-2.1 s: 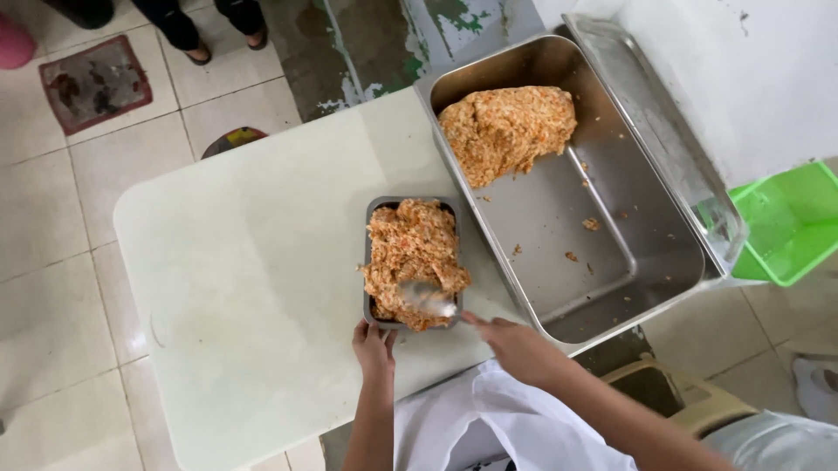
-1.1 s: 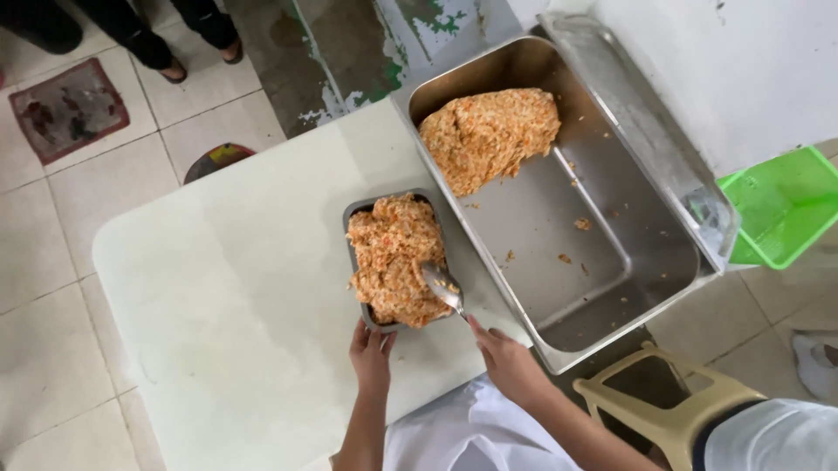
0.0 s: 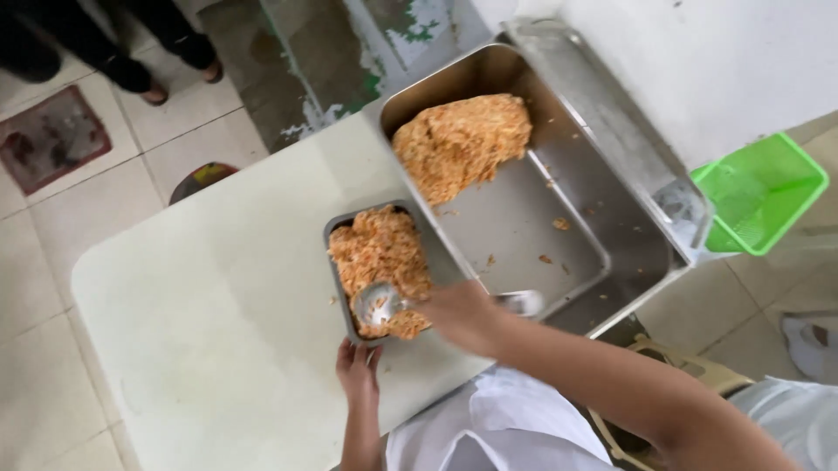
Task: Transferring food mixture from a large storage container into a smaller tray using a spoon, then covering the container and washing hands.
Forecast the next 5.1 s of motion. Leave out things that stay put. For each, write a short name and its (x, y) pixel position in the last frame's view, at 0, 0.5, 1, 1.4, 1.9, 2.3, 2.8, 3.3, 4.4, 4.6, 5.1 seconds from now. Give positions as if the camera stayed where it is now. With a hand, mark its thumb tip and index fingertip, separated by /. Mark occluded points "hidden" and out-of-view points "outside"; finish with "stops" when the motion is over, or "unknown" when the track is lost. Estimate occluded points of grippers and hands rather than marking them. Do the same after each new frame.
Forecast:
long metal serving spoon: (419, 304) (536, 114) (506, 148) (507, 195) (500, 175) (497, 229) (584, 249) (484, 251) (421, 270) (409, 285) (421, 297)
lump of orange minced food mixture: (458, 141) (461, 135) (451, 150) (462, 162) (462, 166) (466, 173) (473, 184) (463, 177) (465, 163) stops
left hand: (363, 341)/(356, 333) (463, 291)/(434, 266) (470, 283)/(439, 265) (476, 286)/(443, 266) (472, 286)/(440, 268) (474, 285)/(442, 266) (472, 287)/(441, 273) (458, 290)/(430, 276) (324, 342)/(321, 327) (344, 335)/(342, 323) (352, 334)/(345, 320)
right hand: (447, 316)/(410, 295) (560, 134)/(552, 145) (515, 166)/(491, 157) (535, 227)/(509, 194) (522, 195)/(500, 186) (530, 241)/(497, 232) (599, 266)/(597, 272) (500, 268)/(488, 255) (464, 306)/(432, 268) (446, 326)/(420, 287) (440, 339)/(427, 311)

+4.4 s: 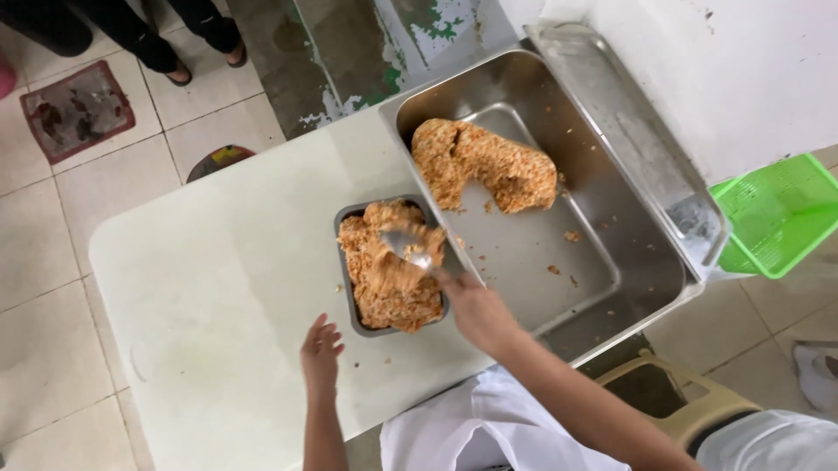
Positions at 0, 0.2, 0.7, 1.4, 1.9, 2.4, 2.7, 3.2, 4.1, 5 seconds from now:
long metal serving spoon: (429, 267) (416, 280) (428, 294) (406, 269) (395, 247) (409, 242) (412, 235) (505, 195) (512, 227) (484, 230)
left hand: (328, 331)/(327, 316) (349, 326)/(347, 314) (356, 326)/(351, 311) (358, 324)/(353, 309) (360, 326)/(359, 316) (363, 330)/(362, 321) (361, 329)/(358, 320) (475, 294)/(443, 263) (474, 284)/(444, 258) (379, 308)/(380, 301)
right hand: (469, 306)/(440, 266) (451, 324)/(427, 284) (443, 336)/(432, 308) (428, 307)/(412, 277) (425, 275)/(401, 247) (420, 263)/(415, 256) (438, 261)/(420, 242) (526, 215)/(508, 208) (535, 248)/(517, 235) (500, 255)/(486, 235)

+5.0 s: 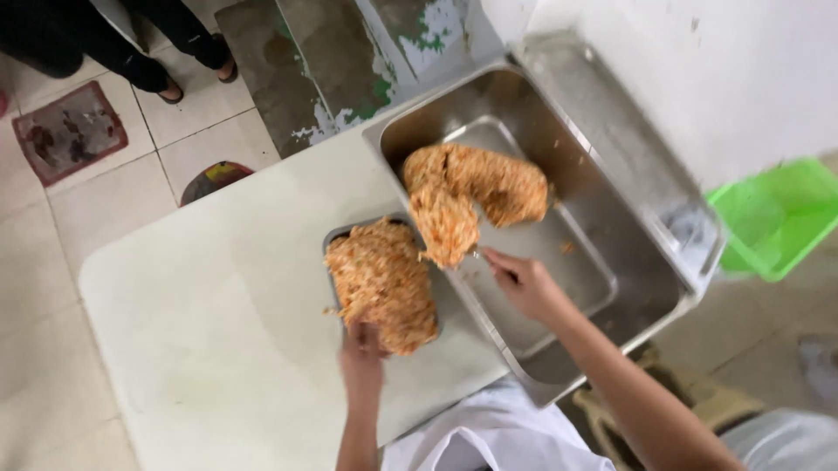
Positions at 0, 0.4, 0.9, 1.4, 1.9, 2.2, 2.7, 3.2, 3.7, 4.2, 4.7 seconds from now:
long metal serving spoon: (477, 251) (415, 273) (399, 295) (408, 264) (351, 247) (367, 278) (391, 300) (424, 290) (421, 339) (475, 382) (435, 376)
left hand: (374, 333)/(375, 324) (350, 349)/(350, 330) (352, 351)/(355, 326) (358, 352)/(355, 344) (353, 348)/(353, 337) (350, 347)/(351, 337) (352, 348)/(352, 339) (345, 351)/(345, 345) (349, 351)/(349, 347) (342, 345)/(343, 334) (344, 348)/(343, 333)
right hand: (493, 277)/(479, 256) (435, 316)/(420, 277) (424, 337)/(404, 295) (432, 301)/(434, 301) (366, 264)/(370, 266) (375, 295)/(382, 302) (412, 335)/(397, 307) (439, 323)/(427, 295) (427, 371)/(422, 340) (497, 417)/(481, 389) (461, 392)/(450, 385)

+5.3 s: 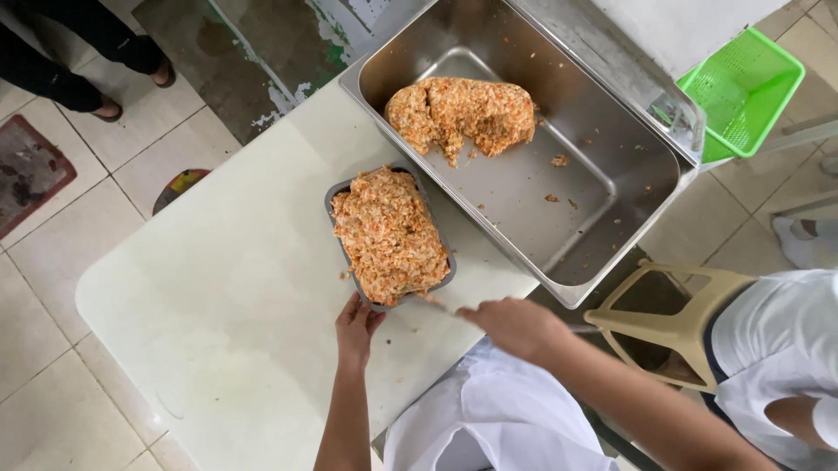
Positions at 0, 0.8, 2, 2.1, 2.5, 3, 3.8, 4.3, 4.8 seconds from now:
long metal serving spoon: (452, 310) (517, 249) (481, 201) (489, 196) (496, 211) (513, 198) (392, 195) (401, 203) (423, 259)
large stainless steel container: (519, 141) (519, 141) (519, 130) (518, 128) (520, 124) (520, 130) stops
left hand: (365, 303)/(361, 292) (348, 309)/(333, 293) (483, 244)/(446, 216) (483, 245)/(445, 216) (484, 244)/(445, 216) (479, 251)/(448, 226) (385, 305)/(382, 298) (382, 305)/(375, 305) (372, 323)/(367, 304)
right hand: (492, 321)/(466, 318) (564, 266)/(517, 248) (508, 209)/(484, 199) (515, 209)/(490, 199) (531, 220)/(498, 210) (540, 211)/(514, 200) (417, 211)/(381, 192) (433, 214)/(393, 199) (431, 253)/(428, 266)

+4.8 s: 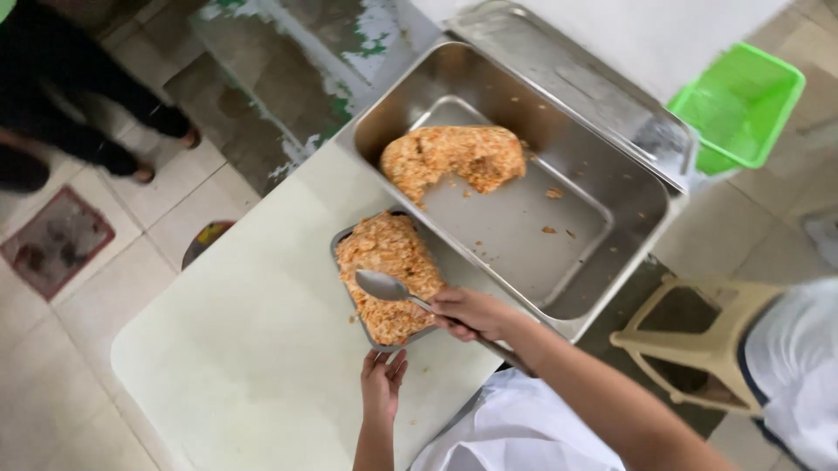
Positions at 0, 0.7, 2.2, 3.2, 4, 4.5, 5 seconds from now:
long metal serving spoon: (426, 307) (478, 222) hidden hidden hidden hidden hidden
small rectangular metal tray: (390, 279) (379, 285) (379, 285) (379, 285) (381, 293) (419, 293) (451, 302)
large stainless steel container: (511, 183) (511, 183) (516, 203) (575, 111) (562, 129) stops
stainless steel lid with handle: (576, 86) (576, 86) (510, 179) (593, 82) (573, 100) stops
left hand: (385, 369)/(380, 349) (509, 229)/(502, 213) (432, 245)/(410, 254) (507, 162)/(502, 175) (346, 349)/(345, 333) (327, 317)/(332, 307) (335, 311)/(347, 286)
right hand: (434, 301)/(431, 313) (489, 257)/(487, 259) (621, 257)/(635, 251) (686, 168)/(689, 158) (451, 366)/(439, 358) (477, 338)/(475, 319) (511, 330)/(513, 314)

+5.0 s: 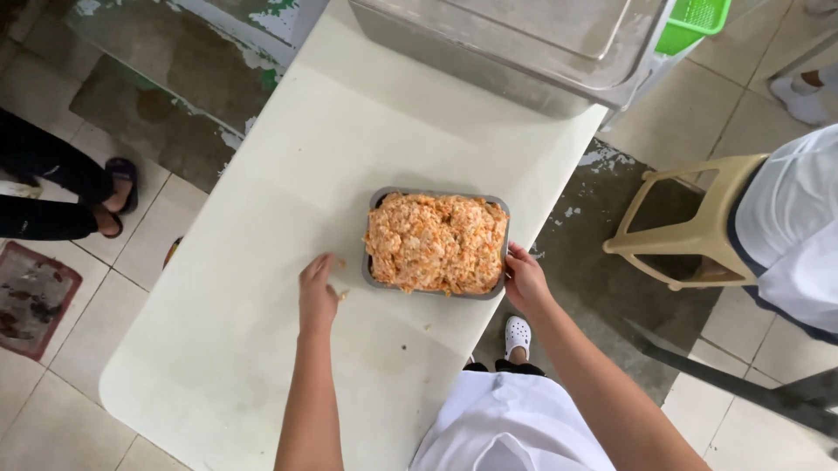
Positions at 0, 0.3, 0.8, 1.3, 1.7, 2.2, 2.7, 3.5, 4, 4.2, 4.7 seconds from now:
small rectangular metal tray: (436, 243) (431, 245) (431, 245) (431, 245) (429, 240) (512, 290) outside outside hidden hidden outside
left hand: (325, 285)/(330, 257) (334, 300)/(344, 287) (422, 328)/(425, 320) (335, 306)/(333, 303) (336, 251)/(335, 240) unknown
right hand: (505, 255)/(503, 239) (543, 281)/(541, 268) (588, 333)/(584, 321) (515, 280)/(503, 276) (499, 236)/(483, 239) (563, 274)/(529, 279) outside outside unknown

